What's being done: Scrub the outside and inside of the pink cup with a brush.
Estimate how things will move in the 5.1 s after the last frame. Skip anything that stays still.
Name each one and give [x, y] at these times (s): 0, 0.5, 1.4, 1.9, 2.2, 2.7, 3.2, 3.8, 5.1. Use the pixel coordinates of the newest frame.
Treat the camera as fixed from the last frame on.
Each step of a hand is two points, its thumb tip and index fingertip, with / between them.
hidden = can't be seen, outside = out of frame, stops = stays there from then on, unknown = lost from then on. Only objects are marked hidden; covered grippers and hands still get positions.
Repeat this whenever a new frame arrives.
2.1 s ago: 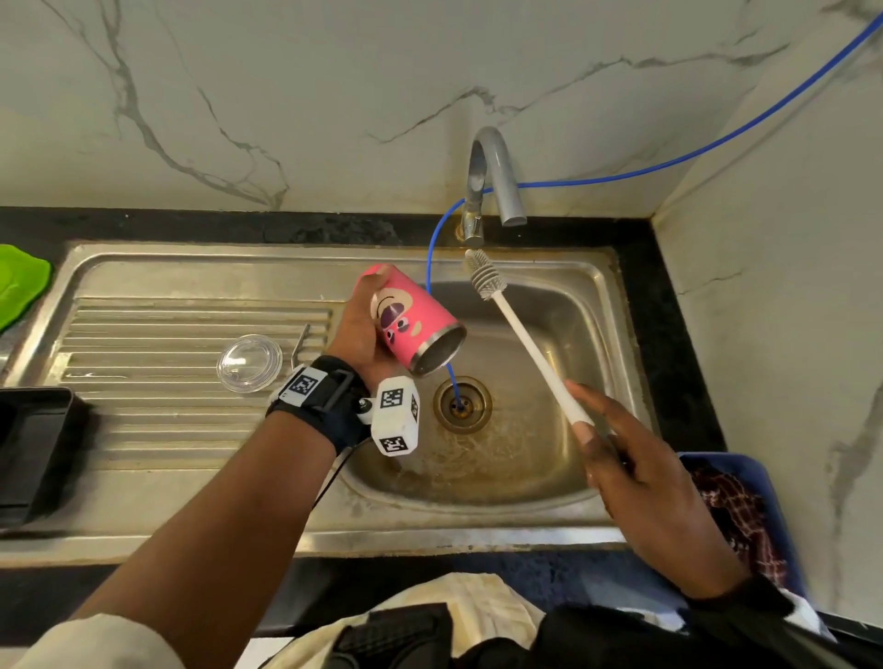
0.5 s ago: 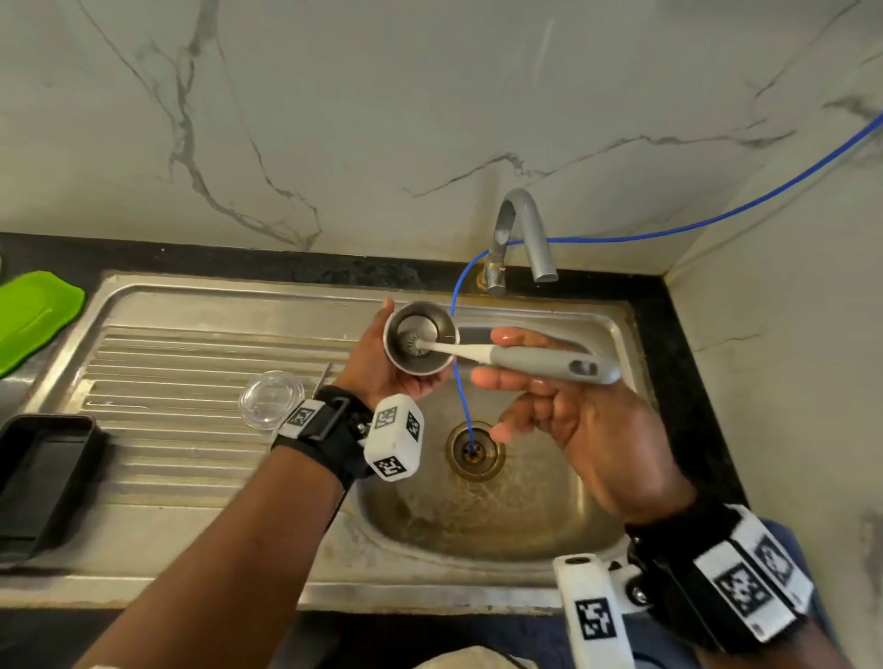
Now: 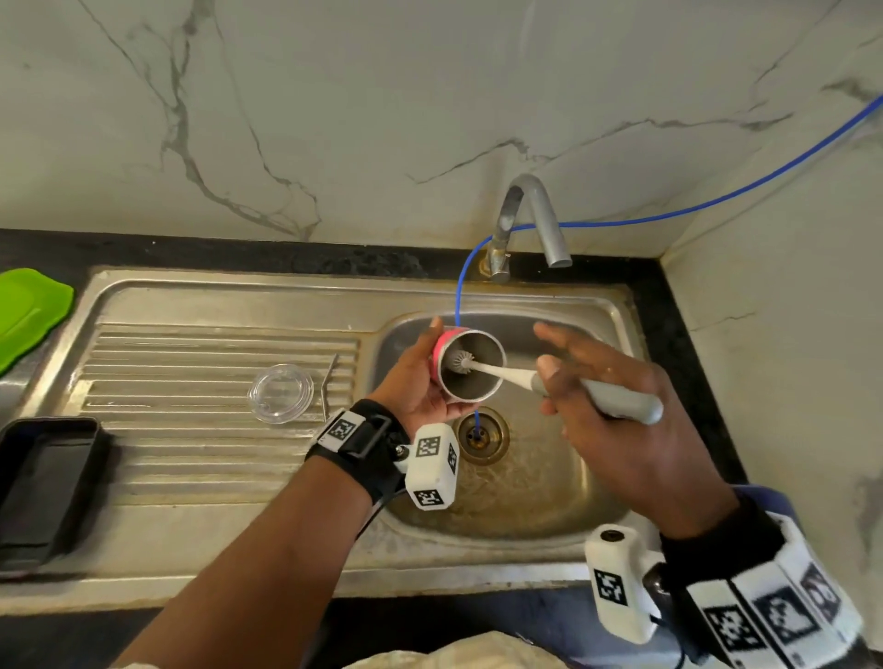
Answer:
pink cup with steel interior: [468, 364] [464, 357] [475, 361] [469, 356] [464, 364] [478, 361] [480, 369] [480, 379] [467, 377]
white and grey bottle brush: [552, 385] [589, 417] [583, 407] [571, 398] [574, 391] [583, 400] [597, 394] [577, 384] [585, 372]
left hand: [441, 320]/[476, 350] [432, 318]/[467, 350] [443, 332]/[487, 357] [436, 329]/[483, 350] [431, 336]/[473, 358] [450, 332]/[490, 355] [454, 335]/[490, 361] [465, 341]/[485, 363] [441, 341]/[473, 364]
right hand: [553, 360]/[535, 349] [589, 407]/[574, 427] [574, 397]/[556, 407] [568, 388]/[551, 391] [570, 380]/[555, 389] [577, 389]/[563, 403] [591, 379]/[588, 409] [568, 365]/[566, 396] [589, 346]/[569, 366]

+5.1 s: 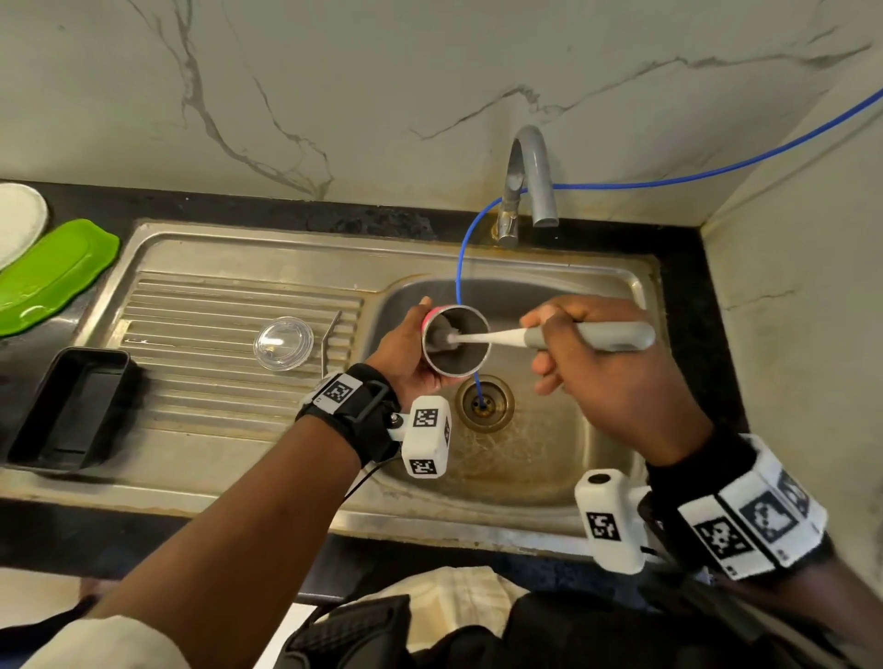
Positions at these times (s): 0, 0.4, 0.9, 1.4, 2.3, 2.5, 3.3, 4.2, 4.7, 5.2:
white and grey bottle brush: [545, 337] [535, 358] [532, 375] [542, 369] [540, 372] [549, 370] [555, 386] [556, 394] [525, 381] [532, 397]
left hand: [429, 302]/[465, 328] [435, 302]/[473, 333] [433, 304]/[477, 334] [437, 302]/[482, 326] [442, 307]/[482, 333] [436, 305]/[472, 332] [439, 301]/[473, 329] [433, 294]/[454, 325] [443, 300]/[465, 331] [438, 298]/[457, 327]
right hand: [552, 309]/[528, 329] [529, 341]/[524, 366] [524, 354]/[514, 377] [533, 354]/[525, 370] [530, 354]/[533, 381] [543, 348]/[544, 381] [539, 366]/[548, 399] [543, 387]/[540, 410] [507, 374]/[513, 395] [514, 389]/[516, 410]

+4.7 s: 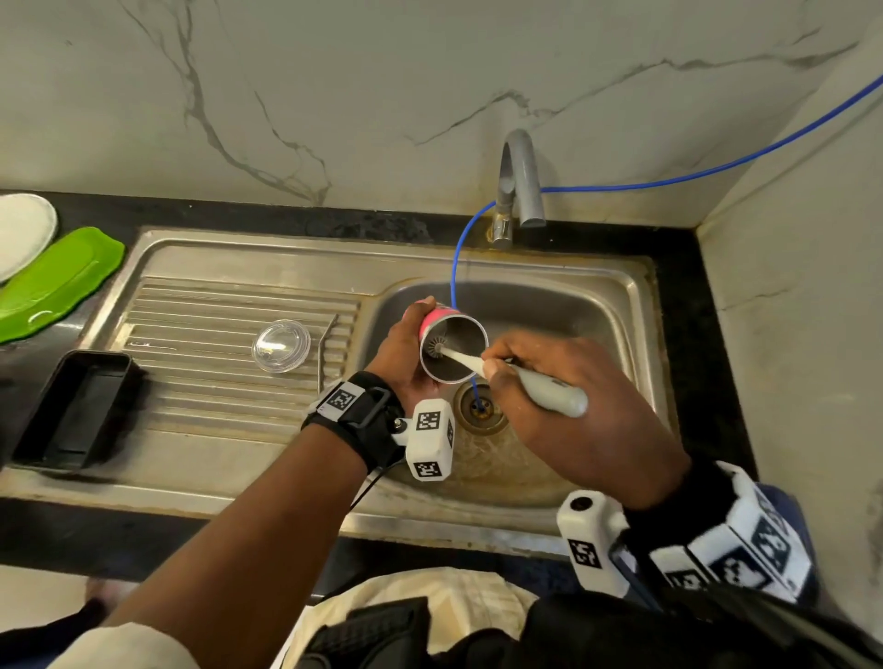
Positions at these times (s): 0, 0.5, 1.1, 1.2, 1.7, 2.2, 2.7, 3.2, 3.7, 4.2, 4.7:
pink cup with steel interior: [451, 343] [446, 344] [446, 342] [447, 346] [442, 348] [430, 345] [421, 345] [429, 352] [439, 349] [439, 353] [424, 348]
white and grey bottle brush: [508, 377] [512, 392] [509, 390] [500, 380] [511, 395] [525, 405] [506, 396] [493, 399] [494, 388] [509, 388] [517, 390]
left hand: [435, 301]/[459, 333] [430, 299]/[451, 328] [427, 307]/[456, 339] [427, 306]/[453, 337] [424, 304]/[439, 335] [407, 304]/[431, 333] [400, 310]/[428, 336] [404, 313]/[433, 343] [416, 309]/[446, 342] [416, 311]/[444, 343] [400, 312]/[430, 338]
right hand: [490, 370]/[495, 391] [493, 383]/[497, 405] [492, 381]/[498, 402] [484, 372]/[494, 393] [497, 387]/[503, 407] [513, 392]/[516, 419] [498, 383]/[502, 412] [478, 390]/[482, 404] [483, 380]/[489, 398] [498, 376]/[500, 392] [510, 377]/[504, 394]

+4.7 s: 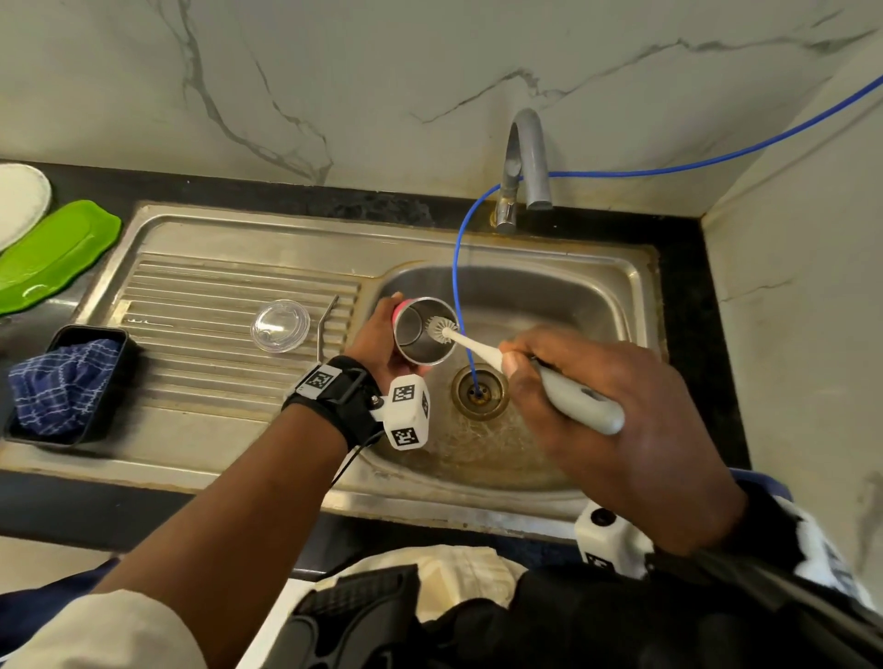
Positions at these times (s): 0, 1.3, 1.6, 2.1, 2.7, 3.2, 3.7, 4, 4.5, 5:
pink cup with steel interior: [425, 331] [443, 338] [443, 339] [451, 341] [457, 351] [448, 343] [442, 340] [457, 346] [444, 334] [456, 334]
white and grey bottle brush: [521, 371] [530, 379] [515, 375] [520, 376] [525, 374] [546, 373] [554, 361] [558, 355] [573, 356] [527, 342]
left hand: [402, 295]/[431, 322] [423, 300]/[448, 330] [422, 300]/[444, 328] [430, 307]/[453, 338] [439, 309]/[460, 341] [427, 309]/[452, 337] [419, 306]/[446, 332] [434, 307]/[459, 338] [418, 298]/[450, 326] [434, 296]/[467, 330]
right hand: [515, 358]/[508, 376] [526, 364]/[516, 383] [511, 363]/[504, 379] [514, 365]/[505, 381] [521, 355]/[515, 375] [542, 353]/[532, 376] [559, 338]/[546, 364] [555, 325]/[543, 355] [571, 329]/[558, 362] [520, 315]/[518, 349]

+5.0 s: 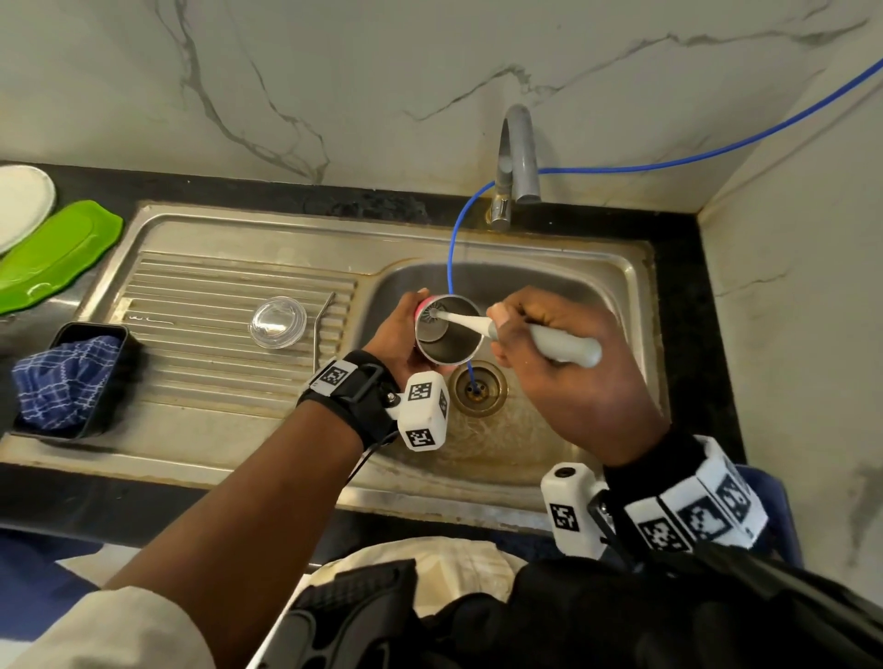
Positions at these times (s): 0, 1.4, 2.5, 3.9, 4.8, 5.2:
pink cup with steel interior: [448, 328] [435, 317] [434, 329] [435, 326] [429, 322] [434, 316]
white and grey bottle brush: [510, 332] [479, 345] [476, 361] [499, 348] [509, 351] [500, 349]
left hand: [427, 292]/[459, 325] [409, 287]/[451, 313] [406, 301]/[446, 323] [408, 293]/[441, 320] [401, 293]/[429, 319] [408, 286]/[437, 312]
right hand: [503, 305]/[502, 339] [465, 332]/[467, 358] [460, 347]/[472, 375] [493, 333]/[502, 365] stops

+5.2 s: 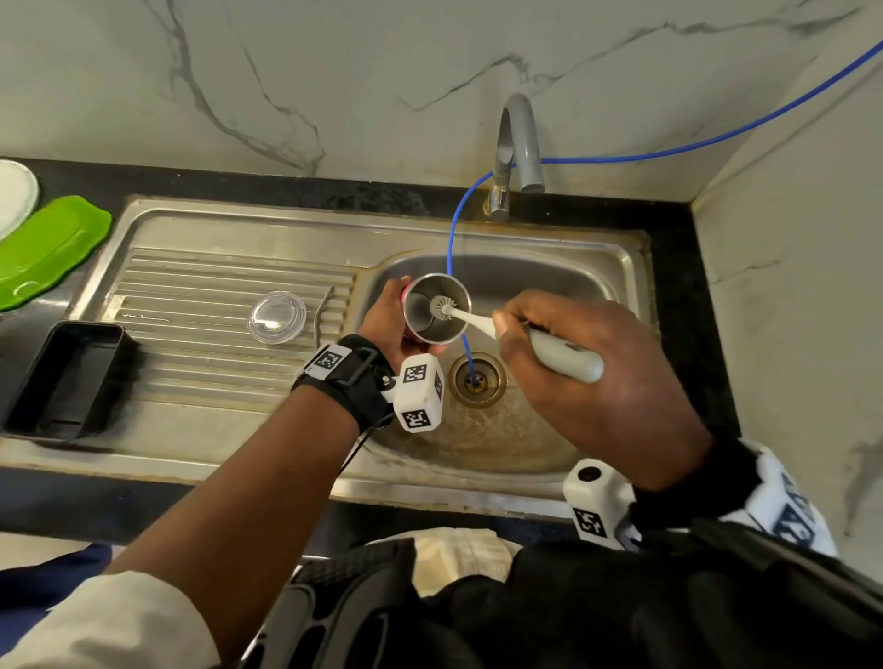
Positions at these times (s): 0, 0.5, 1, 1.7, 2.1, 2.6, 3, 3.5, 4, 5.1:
pink cup with steel interior: [436, 308] [440, 318] [451, 327] [459, 323] [450, 320] [453, 316] [454, 320] [449, 308] [449, 310] [451, 316]
white and grey bottle brush: [515, 335] [509, 330] [512, 329] [528, 315] [548, 307] [551, 305] [561, 306] [527, 326] [544, 308] [515, 342]
left hand: [410, 278]/[439, 303] [416, 287]/[444, 309] [431, 295]/[450, 317] [440, 290]/[463, 318] [431, 293]/[450, 313] [437, 292]/[462, 315] [431, 293]/[458, 319] [422, 278]/[457, 304] [421, 278]/[452, 301] [428, 295]/[459, 319]
right hand: [505, 320]/[512, 352] [500, 311]/[504, 341] [499, 306]/[508, 340] [515, 287]/[526, 327] [532, 279]/[542, 317] [539, 274]/[548, 312] [545, 277]/[553, 314] [511, 307]/[524, 336] [532, 282]/[545, 313] [500, 327]/[517, 350]

